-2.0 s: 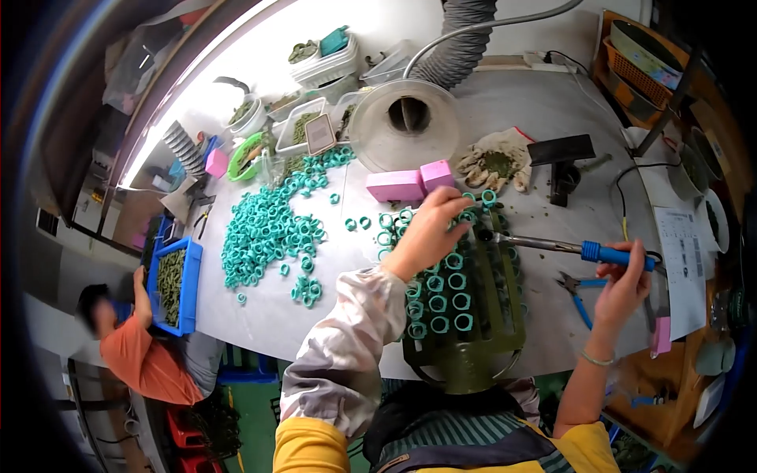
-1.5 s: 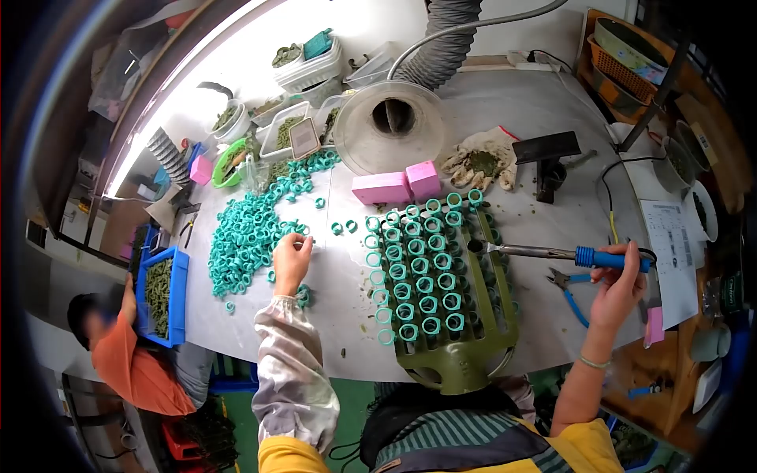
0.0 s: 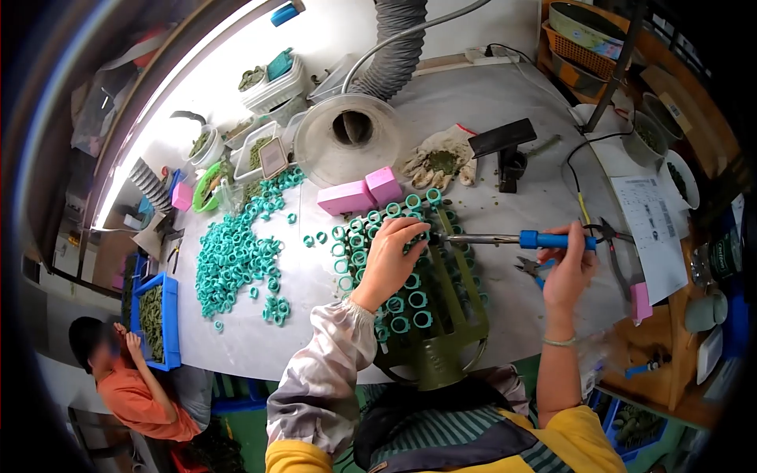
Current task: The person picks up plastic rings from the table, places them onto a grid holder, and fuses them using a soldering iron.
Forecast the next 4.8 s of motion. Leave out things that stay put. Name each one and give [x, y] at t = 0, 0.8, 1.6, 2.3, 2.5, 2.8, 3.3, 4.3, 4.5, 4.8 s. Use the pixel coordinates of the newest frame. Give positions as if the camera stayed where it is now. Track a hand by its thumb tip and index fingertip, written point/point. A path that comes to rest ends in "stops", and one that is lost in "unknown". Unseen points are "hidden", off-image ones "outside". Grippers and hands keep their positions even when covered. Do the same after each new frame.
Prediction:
blue-handled soldering iron: [518, 239] [536, 252] [543, 255] [525, 256] [544, 261] [544, 267] [546, 270] [547, 272] [545, 272] [535, 271]
teal plastic ring: hidden [269, 273] [314, 252] [429, 253] stops
teal plastic ring: hidden hidden hidden hidden hidden hidden [303, 255] [359, 272] [430, 275] [437, 272]
left hand: [424, 243]/[428, 225] [269, 269]/[269, 271] [312, 260]/[313, 249] [428, 263]/[434, 244] [420, 259]/[426, 241] [274, 260]/[283, 242] [294, 256]/[300, 247] [355, 284]/[358, 266] [423, 288]/[429, 268] [437, 282]/[444, 263]
right hand: [579, 225]/[555, 235] [604, 233]/[582, 244] [610, 235]/[588, 248] [588, 237]/[566, 248] [610, 241]/[589, 251] [612, 243]/[591, 254] [616, 246]/[594, 259] [616, 248]/[594, 263] [613, 248]/[589, 265] [599, 249]/[576, 263]

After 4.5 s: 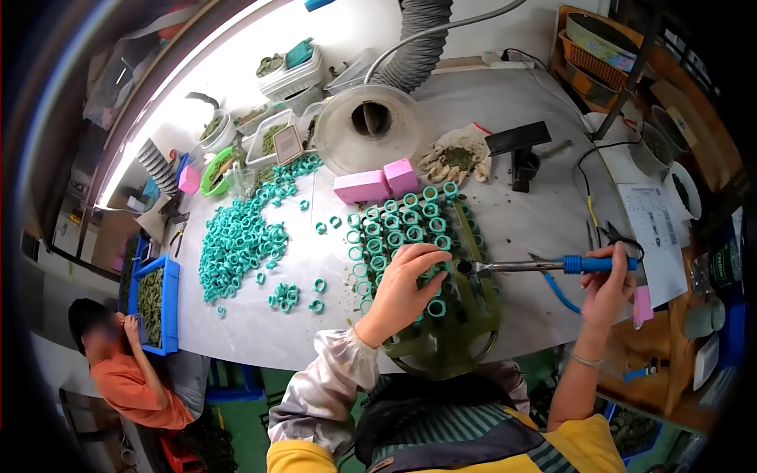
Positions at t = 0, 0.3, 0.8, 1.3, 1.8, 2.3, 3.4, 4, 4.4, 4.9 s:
blue-handled soldering iron: [558, 265] [549, 263] [567, 272] [569, 280] [562, 280] [574, 287] [572, 294] [584, 282] [575, 244] [541, 214]
teal plastic ring: hidden hidden hidden [421, 286] [459, 281] stops
teal plastic ring: hidden hidden hidden [319, 308] [319, 308] [320, 304] [464, 303] stops
teal plastic ring: hidden hidden hidden hidden hidden hidden hidden [292, 291] [378, 231] [455, 203]
left hand: [441, 275]/[448, 255] [454, 271]/[462, 253] [318, 279]/[316, 265] [418, 300]/[424, 279] [459, 291]/[468, 273] [318, 306]/[321, 287] [463, 313]/[474, 295] [300, 296]/[291, 288] [383, 242]/[380, 231] [456, 211]/[461, 195]
right hand: [622, 245]/[600, 260] [610, 244]/[588, 258] [630, 252]/[611, 263] [633, 256]/[612, 270] [622, 257]/[603, 270] [638, 259]/[619, 271] [633, 266]/[612, 280] [647, 257]/[627, 269] [636, 235]/[615, 243] [595, 207]/[574, 215]

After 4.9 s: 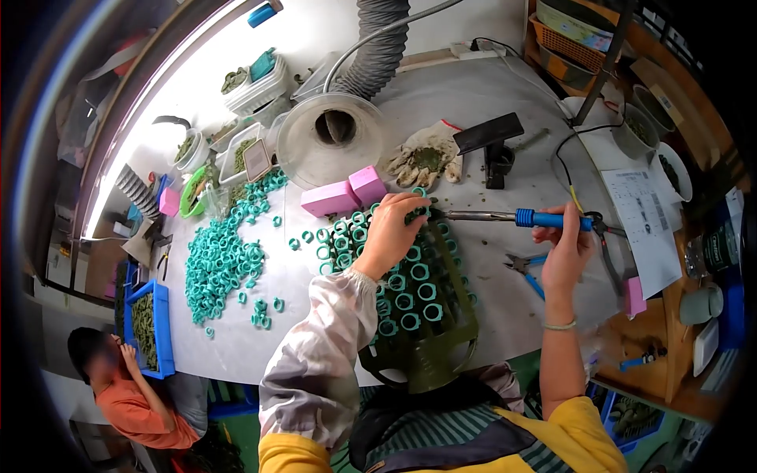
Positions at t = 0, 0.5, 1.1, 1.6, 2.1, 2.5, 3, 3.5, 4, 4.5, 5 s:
blue-handled soldering iron: [513, 216] [545, 231] [549, 237] [550, 241] [523, 234] [544, 241] [546, 247] [552, 252] [543, 251] [555, 257] [555, 262]
teal plastic ring: hidden hidden [256, 245] [302, 243] [430, 228] stops
teal plastic ring: hidden hidden hidden hidden hidden hidden [255, 264] [294, 251] [434, 244] stops
left hand: [423, 219]/[427, 202] [264, 240]/[259, 230] [259, 247]/[256, 246] [303, 254]/[303, 237] [429, 237]/[435, 219] [401, 223]/[401, 203] [260, 265]/[260, 262] [292, 260]/[293, 248] [432, 257]/[438, 237] [426, 252]/[428, 230] [284, 275]/[274, 262]
right hand: [574, 205]/[551, 214] [611, 219]/[590, 225] [617, 225]/[595, 233] [618, 230]/[595, 237] [587, 219]/[565, 227] [611, 225]/[589, 234] [615, 230]/[594, 239] [620, 235]/[596, 244] [607, 236]/[583, 247] [621, 236]/[600, 248] [624, 243]/[602, 253]

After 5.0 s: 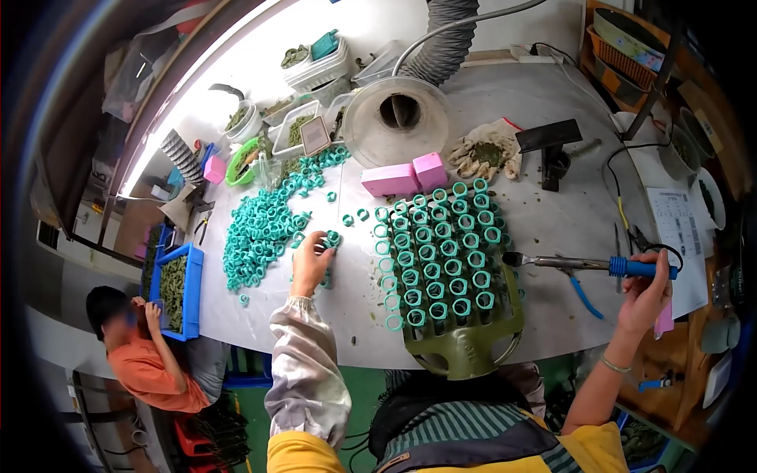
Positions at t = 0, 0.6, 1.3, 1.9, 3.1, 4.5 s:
blue-handled soldering iron: [603, 265] [608, 267] [594, 264] [613, 276] [600, 278] [619, 300]
teal plastic ring: [324, 242] [361, 238] [503, 255] stops
left hand: [334, 249]/[325, 236] [365, 246]/[364, 229] [507, 264]/[513, 249] [324, 244]/[311, 248] [506, 283]/[516, 265] [503, 310]/[518, 291]
right hand: [665, 254]/[645, 262] [669, 258]/[650, 265] [651, 255]/[632, 264] [673, 265]/[655, 271] [657, 266]/[636, 275] [679, 283]/[658, 290]

